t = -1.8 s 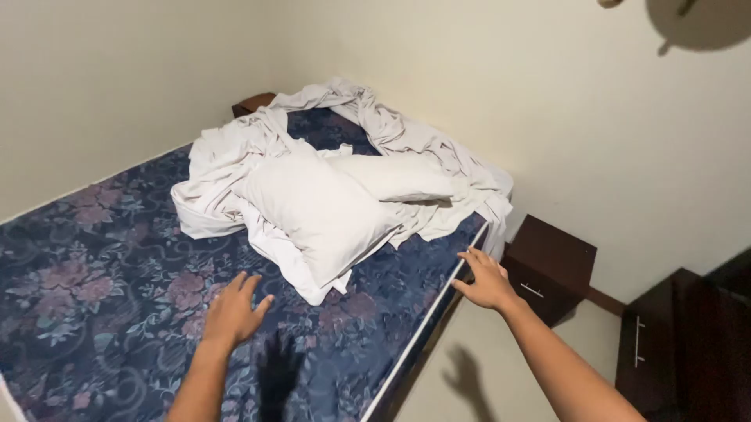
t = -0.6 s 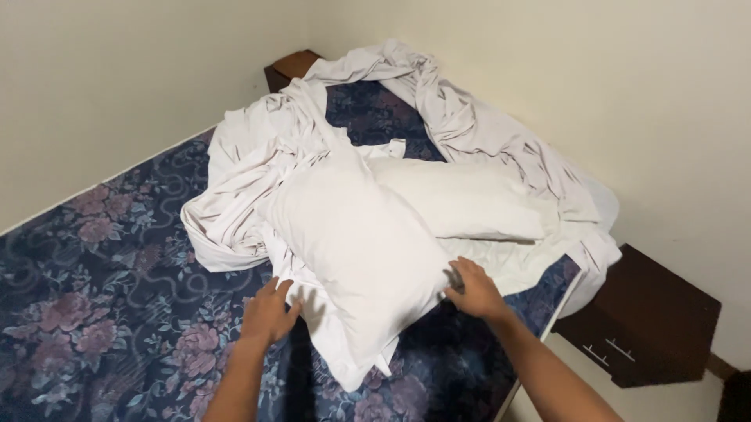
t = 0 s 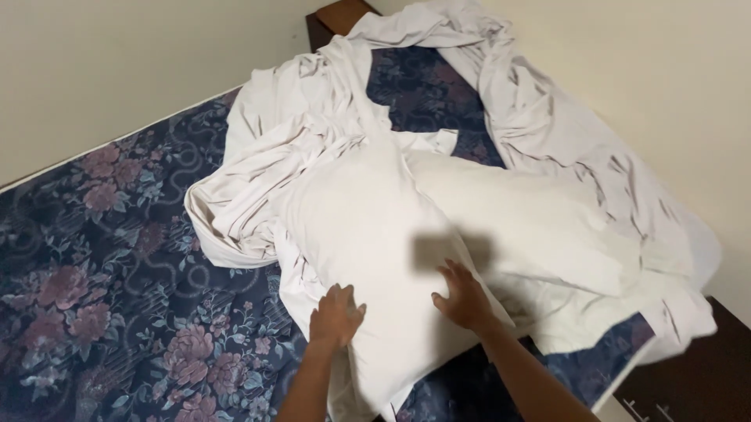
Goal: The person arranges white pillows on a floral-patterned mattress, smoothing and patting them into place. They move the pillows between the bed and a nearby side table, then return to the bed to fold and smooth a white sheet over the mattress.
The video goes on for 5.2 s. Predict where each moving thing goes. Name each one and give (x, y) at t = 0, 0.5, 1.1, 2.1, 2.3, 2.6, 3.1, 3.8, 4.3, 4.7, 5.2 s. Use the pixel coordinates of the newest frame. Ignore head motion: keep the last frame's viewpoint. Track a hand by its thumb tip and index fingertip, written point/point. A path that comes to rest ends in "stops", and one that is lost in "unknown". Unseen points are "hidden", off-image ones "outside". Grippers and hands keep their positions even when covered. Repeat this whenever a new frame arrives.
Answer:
white pillow: (381, 272) (381, 263) (382, 265) (378, 278) (374, 286) (336, 324) (299, 391) (317, 380) stops
left hand: (364, 309)/(349, 287) (385, 308)/(356, 261) (373, 292)/(366, 277) (368, 284)/(373, 274) (356, 291)/(362, 278) (317, 327)/(320, 312) (276, 419)/(276, 408) outside/(230, 419) outside outside/(186, 418) (277, 407)/(245, 368)
right hand: (434, 296)/(441, 267) (396, 308)/(398, 255) (402, 287)/(398, 266) (414, 313)/(407, 294) (406, 303)/(396, 289) (370, 316)/(362, 303) (323, 361)/(313, 351) (363, 363)/(354, 332) (363, 363)/(358, 333) (354, 357)/(349, 329) (318, 385)/(314, 329)

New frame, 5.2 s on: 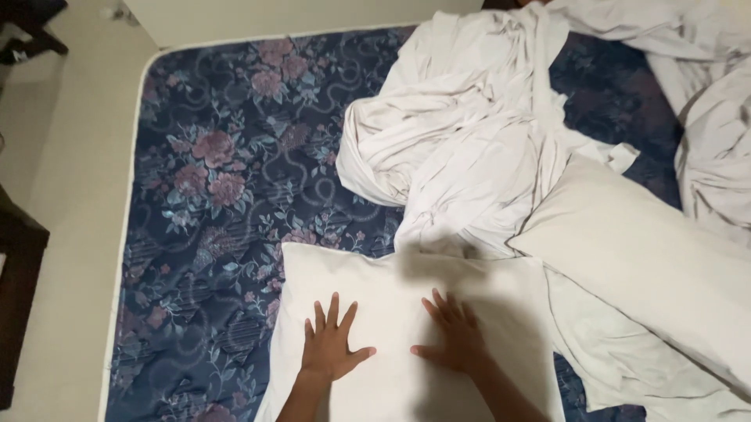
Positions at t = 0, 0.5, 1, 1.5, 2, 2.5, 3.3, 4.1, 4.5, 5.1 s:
white pillow: (408, 345) (411, 339) (412, 338) (407, 341) (411, 373) outside outside outside outside outside
left hand: (374, 354)/(352, 303) (391, 342)/(359, 291) (387, 320)/(372, 279) (378, 316)/(378, 302) (375, 404)/(381, 372) outside outside outside outside outside
right hand: (415, 353)/(426, 298) (411, 336)/(430, 283) (413, 326)/(428, 284) (424, 333)/(422, 305) (432, 393)/(426, 363) outside outside outside outside outside

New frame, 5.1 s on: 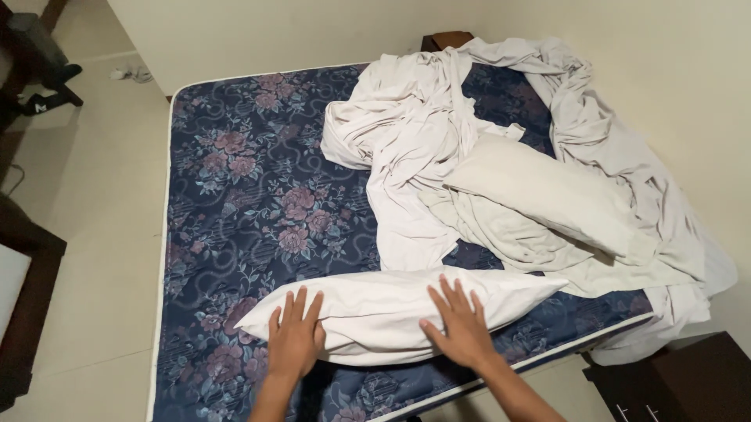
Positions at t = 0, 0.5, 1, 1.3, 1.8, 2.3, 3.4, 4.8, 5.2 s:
white pillow: (393, 315) (392, 307) (401, 305) (405, 298) (394, 302) (392, 303) stops
left hand: (321, 326)/(320, 293) (363, 320)/(365, 294) (362, 309)/(359, 282) (417, 319)/(414, 285) (324, 305)/(310, 282) (318, 314)/(303, 289) (323, 322)/(322, 291) (323, 324)/(312, 297) (329, 322)/(313, 298)
right hand: (422, 323)/(431, 286) (440, 310)/(446, 279) (458, 292)/(467, 264) (426, 314)/(431, 277) (439, 317)/(437, 281) (431, 313)/(432, 276) (443, 287)/(451, 260) (463, 280)/(466, 258) (409, 302)/(414, 269)

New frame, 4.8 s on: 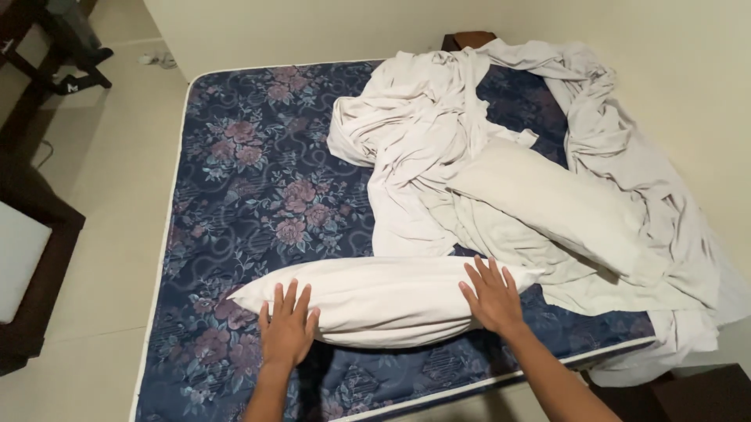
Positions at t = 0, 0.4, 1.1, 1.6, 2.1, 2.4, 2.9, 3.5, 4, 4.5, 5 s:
left hand: (316, 314)/(308, 286) (322, 312)/(310, 287) (363, 313)/(364, 297) (371, 323)/(376, 298) (383, 344)/(386, 293) (376, 327)/(382, 311) (391, 342)/(383, 321) (375, 348)/(395, 317) (375, 341)/(384, 299) (374, 347)/(380, 301) (376, 343)/(381, 282)
right hand: (462, 287)/(468, 264) (403, 302)/(413, 270) (409, 326)/(417, 291) (410, 330)/(407, 294) (411, 338)/(405, 298) (413, 360)/(404, 303) (402, 349)/(395, 295) (405, 339)/(399, 293) (400, 347)/(396, 297) (408, 348)/(393, 297) (405, 352)/(397, 300)

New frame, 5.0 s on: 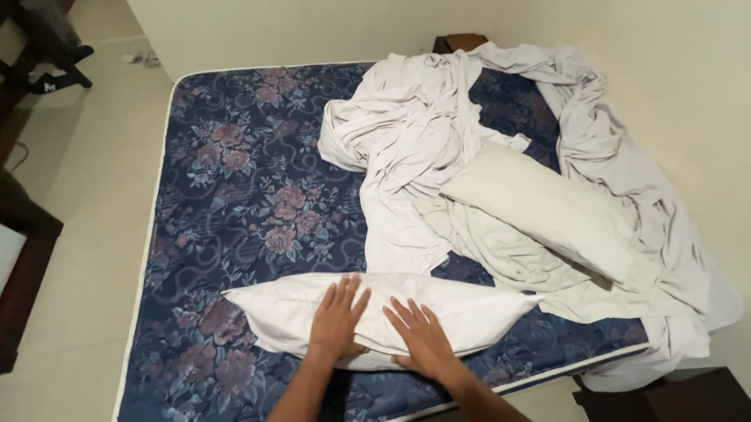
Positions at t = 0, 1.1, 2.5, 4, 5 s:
white pillow: (375, 319) (381, 314) (376, 321) outside outside
left hand: (364, 352)/(369, 290) (360, 364)/(366, 308) (358, 328)/(370, 303) outside outside
right hand: (394, 361)/(385, 308) (385, 360)/(377, 300) (410, 322)/(391, 293) outside outside

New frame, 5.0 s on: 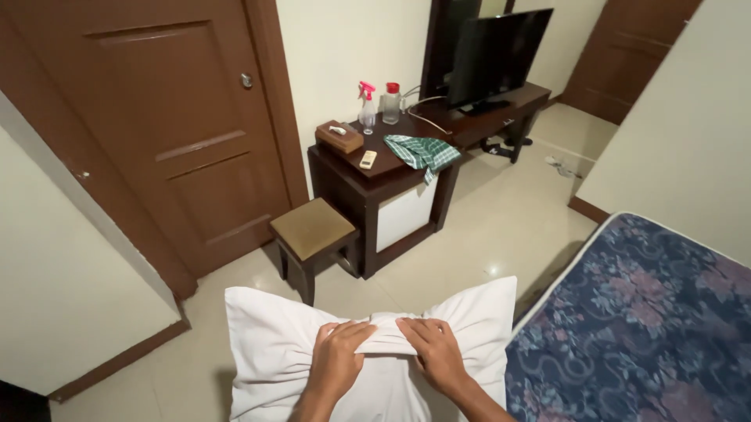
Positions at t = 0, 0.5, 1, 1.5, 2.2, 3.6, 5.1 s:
white pillow: (373, 366) (332, 312) (265, 243) (259, 212) (283, 184) (298, 195) (319, 203)
left hand: (359, 353)/(373, 328) (314, 298)/(328, 277) (256, 226)/(270, 213) (248, 192)/(262, 180) (278, 168)/(289, 158) (289, 197)/(298, 189) (302, 212)/(318, 200)
right hand: (419, 351)/(399, 320) (371, 301)/(353, 274) (302, 244)/(293, 216) (288, 212)/(284, 187) (308, 188)/(305, 167) (309, 212)/(318, 205) (313, 210)/(335, 211)

